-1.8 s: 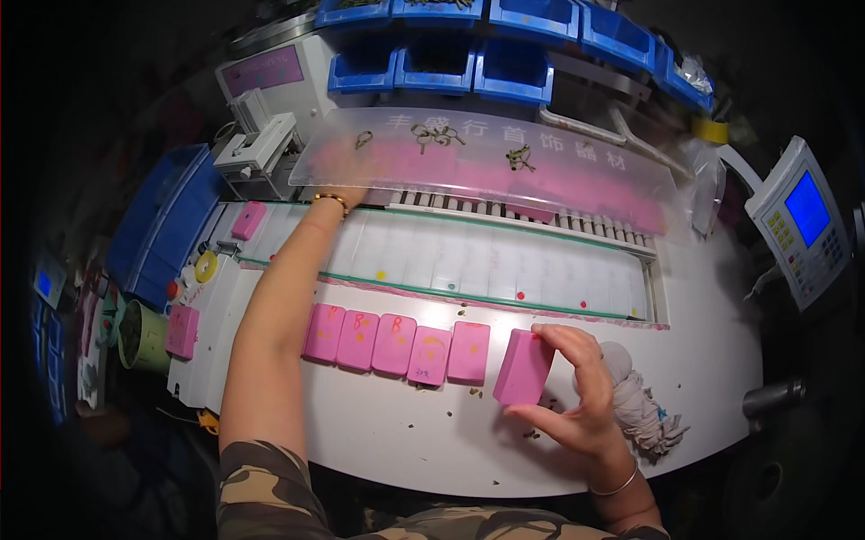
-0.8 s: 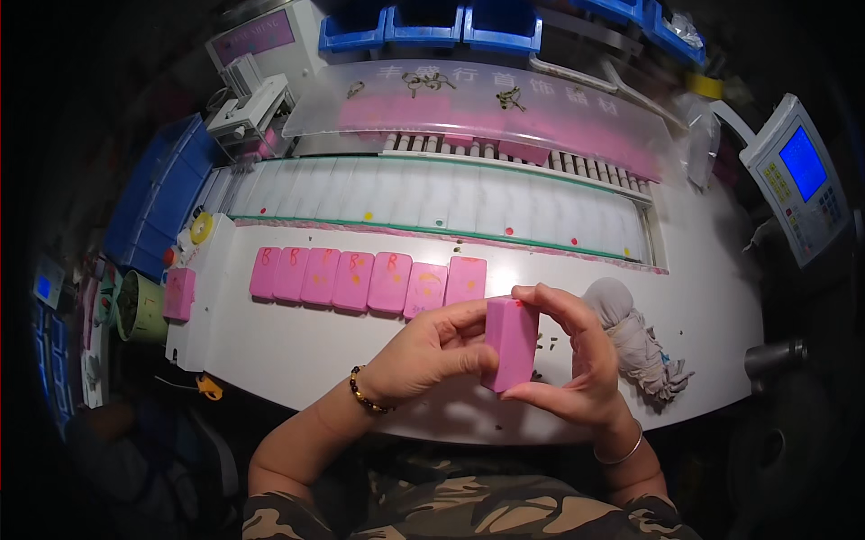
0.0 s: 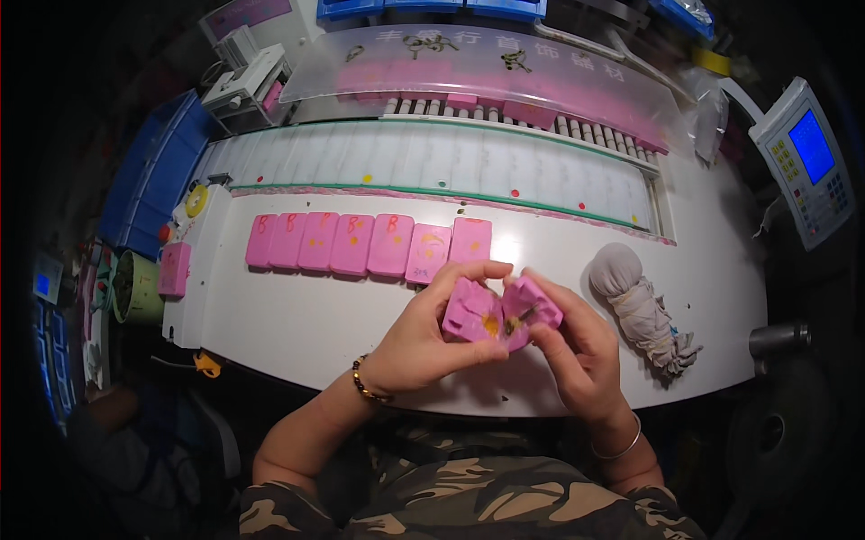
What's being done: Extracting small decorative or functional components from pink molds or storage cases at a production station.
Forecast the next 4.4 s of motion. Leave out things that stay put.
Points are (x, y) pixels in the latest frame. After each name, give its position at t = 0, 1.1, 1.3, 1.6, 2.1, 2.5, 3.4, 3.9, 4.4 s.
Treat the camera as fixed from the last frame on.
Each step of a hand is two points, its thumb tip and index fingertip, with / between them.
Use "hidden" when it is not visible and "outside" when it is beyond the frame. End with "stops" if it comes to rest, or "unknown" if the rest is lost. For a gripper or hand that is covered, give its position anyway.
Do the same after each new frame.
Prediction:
pink rubber mold: (500, 313) (494, 332) (494, 326) (474, 311) (491, 374) (507, 367) (493, 379) (486, 379) (501, 304)
green wax casting: (515, 323) (495, 324) (494, 320) (546, 278) (529, 312) (527, 316) (518, 315) hidden hidden
left hand: (504, 358)/(506, 274) (476, 265)/(498, 283) (470, 257)/(487, 271) (450, 234)/(483, 258) (524, 329)/(530, 329) (515, 323)/(522, 318) (520, 330)/(524, 329) (509, 326)/(520, 317) (482, 231)/(507, 245)
right hand: (526, 341)/(528, 281) (504, 334)/(521, 265) (510, 326)/(512, 303) (553, 307)/(578, 298) (529, 344)/(549, 343) (530, 339)/(543, 333) (534, 313)/(520, 311) (649, 54)/(635, 50) (518, 353)/(500, 313)

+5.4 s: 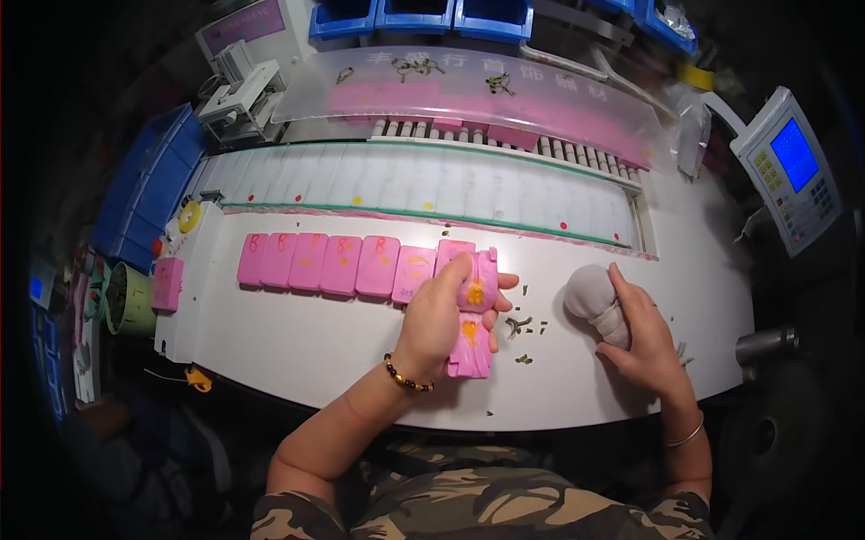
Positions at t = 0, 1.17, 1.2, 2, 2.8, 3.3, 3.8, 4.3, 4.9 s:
pink rubber mold: (474, 315) (413, 297) (415, 277) (458, 338) (228, 168) stops
pink rubber mold: (453, 254) (453, 254) (453, 254) (453, 254) (467, 265) (497, 332) (508, 288) (476, 346) (471, 343)
green wax casting: hidden hidden hidden hidden hidden hidden (529, 279) (480, 318) (467, 322)
left hand: (460, 253)/(507, 282) (405, 252)/(451, 236) (399, 240)/(450, 232) (482, 340)/(489, 298) (388, 179)/(381, 167) (493, 372)/(519, 285) (501, 334)/(487, 273) (474, 269)/(497, 292) (448, 263)/(465, 279)
right hand: (604, 346)/(613, 271) (595, 326)/(560, 297) (607, 320)/(576, 289) (520, 333)/(521, 298) (469, 306)/(479, 220) (483, 369)/(505, 305) (550, 289)/(539, 251) (480, 378)/(488, 275) (484, 327)/(488, 309)

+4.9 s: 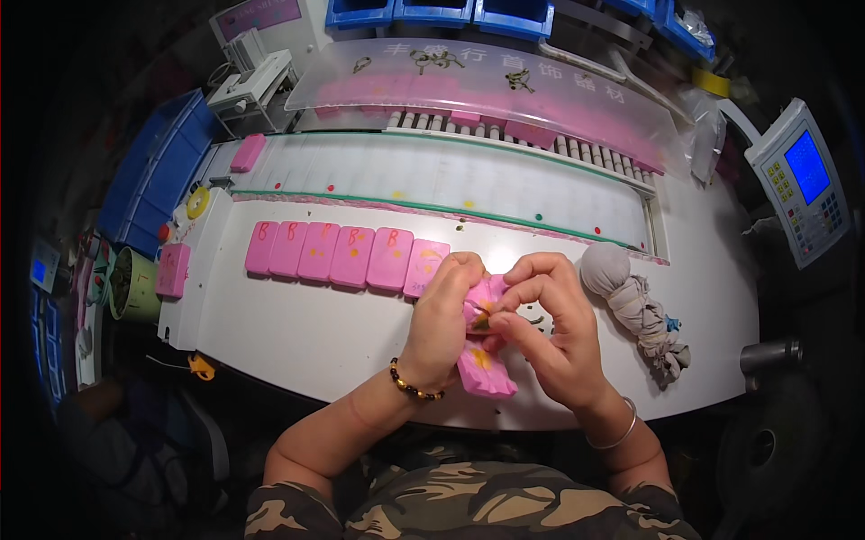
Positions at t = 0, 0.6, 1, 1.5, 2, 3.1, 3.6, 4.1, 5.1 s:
pink rubber mold: (485, 340) (484, 372) (491, 354) (483, 371) (489, 370) (490, 294) (469, 315) (500, 303) (322, 146)
gray cloth powder pouch: (631, 308) (631, 308) (631, 308) (631, 308) (631, 308) (543, 350) (575, 338) (613, 311) (613, 311)
green wax casting: (481, 319) (521, 295) (523, 305) (518, 292) hidden hidden hidden hidden hidden
left hand: (464, 257)/(481, 275) (512, 316)/(519, 323) (506, 320)/(511, 317) (509, 315)/(520, 317) (514, 320)/(523, 317) (467, 259)/(487, 259) (451, 255)/(450, 249) (506, 292)/(492, 275) (335, 161)/(321, 150)
right hand: (499, 324)/(504, 306) (525, 336)/(533, 329) (517, 334)/(528, 328) (537, 302)/(522, 290) (621, 128)/(611, 118) (568, 359)/(536, 337) (585, 358)/(545, 336) (558, 332)/(553, 278) (429, 304)/(432, 225)

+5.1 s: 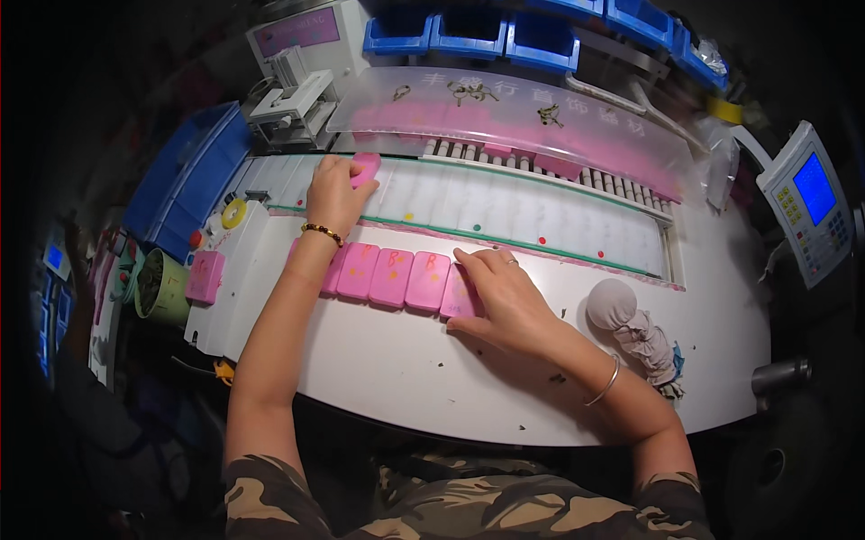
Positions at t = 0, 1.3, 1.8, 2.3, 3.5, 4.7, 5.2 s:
pink rubber mold: (364, 170) (293, 175) stops
pink rubber mold with blue writing: (461, 293) (530, 334) (518, 360) (519, 368) (532, 366) stops
left hand: (372, 185)/(359, 173) (526, 370)/(553, 287) (508, 397)/(509, 341) (516, 388)/(509, 359) (516, 375)/(519, 357) (521, 385)/(518, 368) (521, 388)/(510, 372)
right hand: (461, 325)/(467, 251) (517, 369)/(541, 307) (516, 388)/(529, 337) (514, 395)/(530, 347) (526, 380)/(538, 344) unknown

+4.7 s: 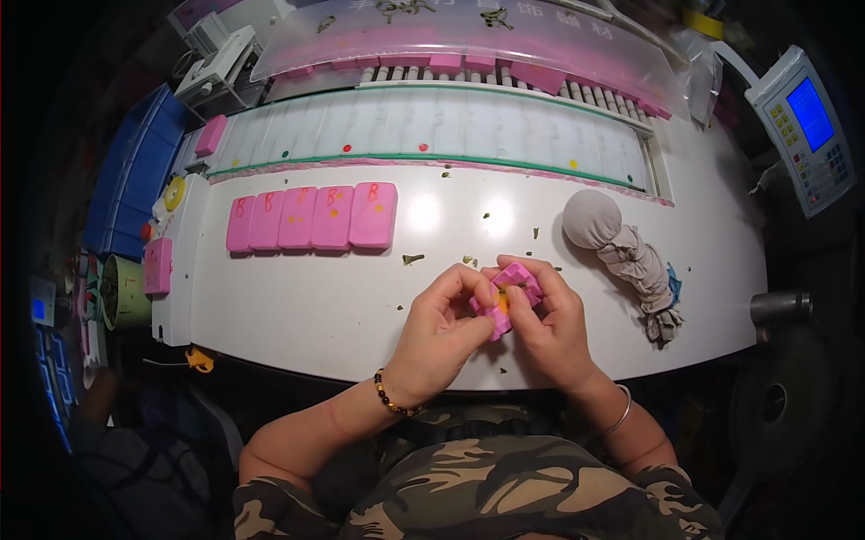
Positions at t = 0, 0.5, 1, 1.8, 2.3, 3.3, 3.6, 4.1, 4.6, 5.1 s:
pink rubber mold with blue writing: (507, 298) (507, 301) (504, 308) (510, 306) (523, 299) (524, 292) (531, 295) (524, 298) stops
green wax ring with stem: hidden hidden (512, 289) (528, 283) (544, 272) (535, 268) (539, 266) (530, 271) stops
left hand: (496, 323)/(490, 304) (496, 327)/(480, 309) (485, 355)/(470, 333) (479, 360)/(463, 337) (485, 362)/(463, 341) (497, 350)/(471, 328) (512, 364)/(487, 343) (513, 366)/(490, 345) (504, 357)/(479, 337) (500, 362)/(475, 342)

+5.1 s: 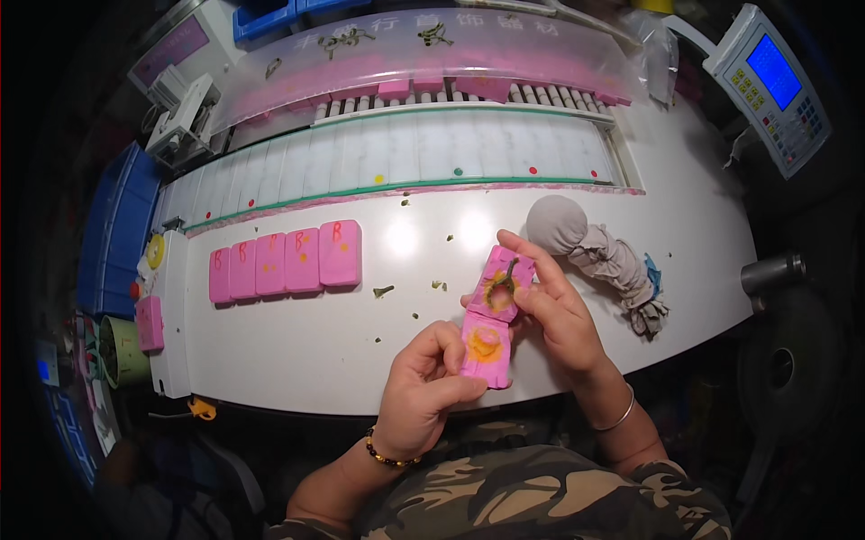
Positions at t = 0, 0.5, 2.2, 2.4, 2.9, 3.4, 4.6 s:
left hand: (478, 383)/(450, 367) (477, 381)/(448, 366) (490, 391)/(458, 374) (491, 387)/(459, 372) (490, 387)/(458, 371) (495, 385)/(465, 369) (446, 328)/(445, 319)

